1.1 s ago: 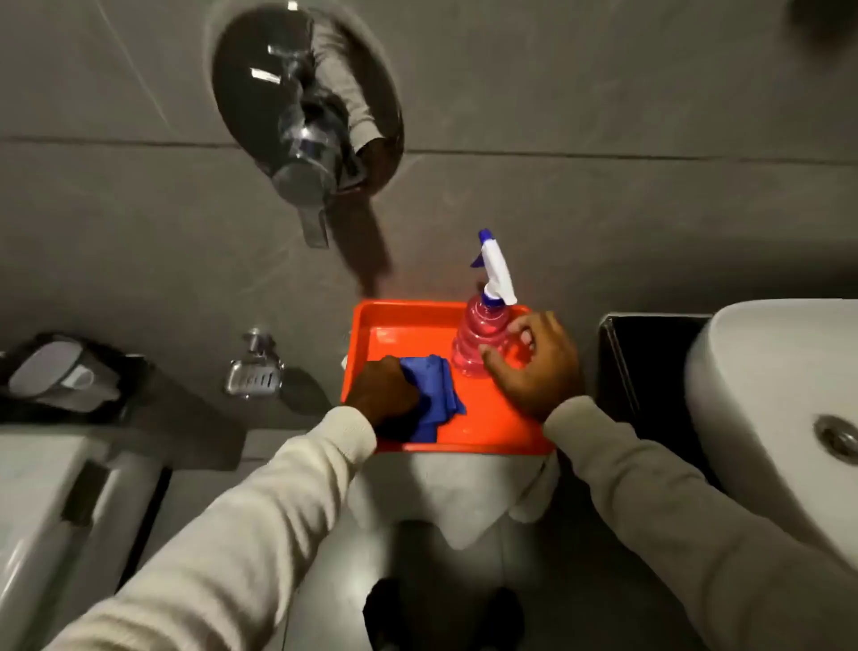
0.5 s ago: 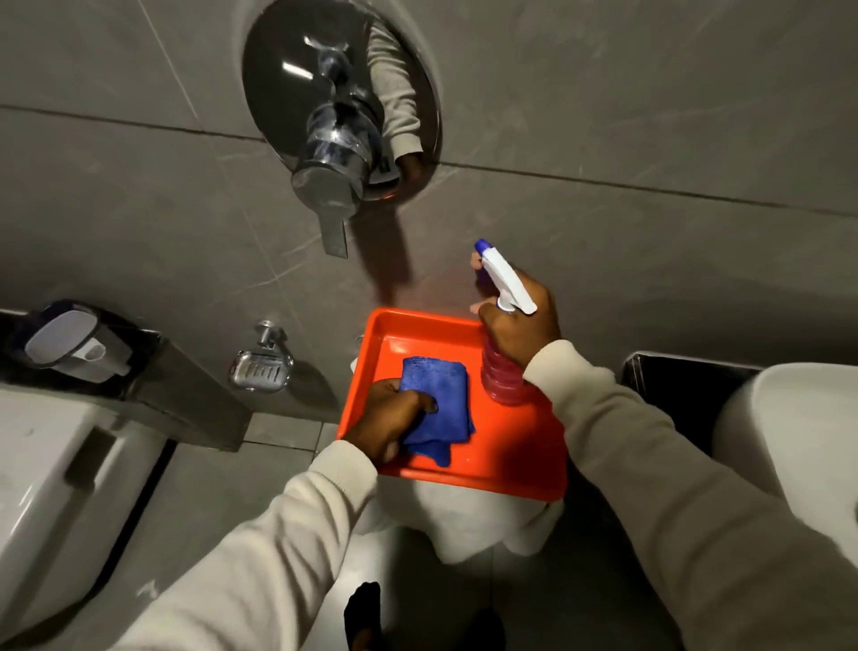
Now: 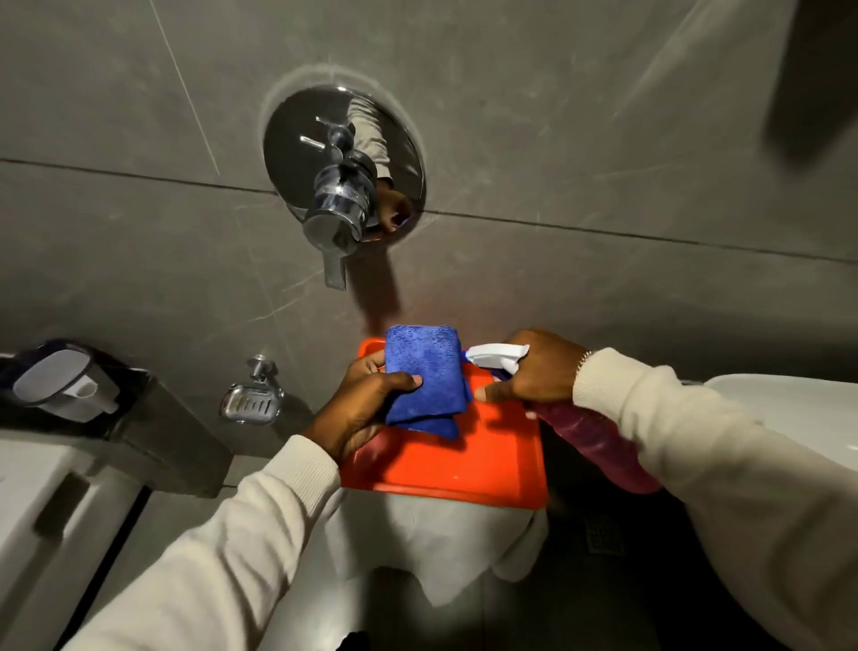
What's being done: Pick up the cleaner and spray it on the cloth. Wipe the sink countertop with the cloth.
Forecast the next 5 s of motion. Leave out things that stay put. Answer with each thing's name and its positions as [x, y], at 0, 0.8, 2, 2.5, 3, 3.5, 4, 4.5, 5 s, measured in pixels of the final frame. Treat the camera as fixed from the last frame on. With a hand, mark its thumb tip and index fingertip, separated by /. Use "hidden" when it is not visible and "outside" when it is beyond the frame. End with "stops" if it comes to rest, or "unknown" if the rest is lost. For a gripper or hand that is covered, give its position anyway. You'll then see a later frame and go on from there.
pink spray bottle: [570, 419] [564, 446] [476, 388] stops
blue cloth: [425, 377] [425, 383] [491, 458] outside outside outside outside outside outside
left hand: [416, 388]/[425, 362] [414, 397]/[425, 363] [470, 466]/[501, 442] outside/[819, 581] outside outside outside outside outside
right hand: [474, 392]/[462, 352] [470, 412]/[482, 403] [563, 432]/[533, 420] outside outside outside outside outside outside

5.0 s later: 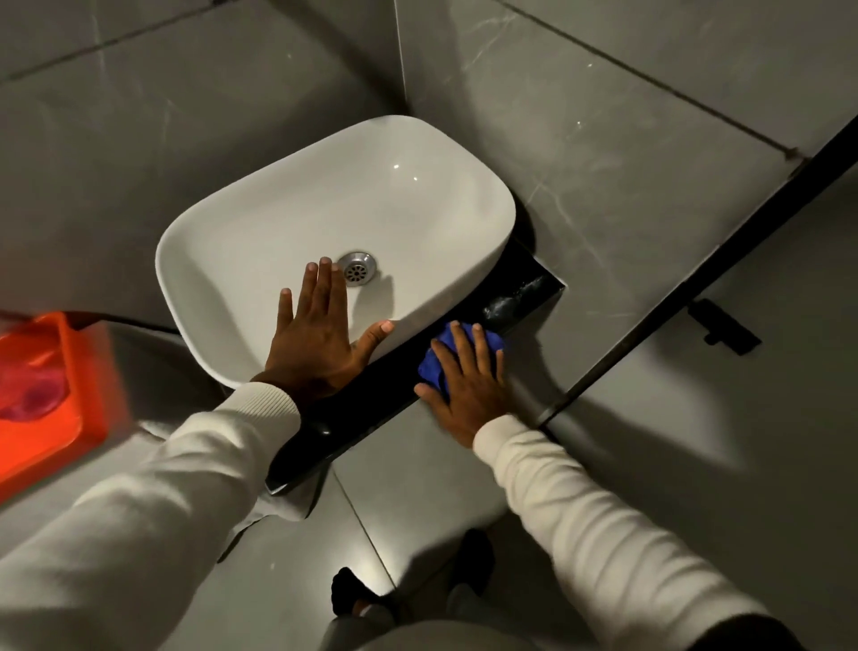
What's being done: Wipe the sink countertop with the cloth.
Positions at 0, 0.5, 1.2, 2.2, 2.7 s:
blue cloth: [460, 357] [488, 331] [506, 310] [519, 323] [225, 327]
left hand: [383, 325]/[333, 266] [410, 309]/[353, 255] [424, 298]/[366, 244] [418, 294]/[363, 241] [213, 324]/[227, 295]
right hand: [419, 384]/[438, 344] [461, 353]/[470, 317] [474, 323]/[479, 299] [514, 317]/[527, 308] [224, 386]/[238, 289]

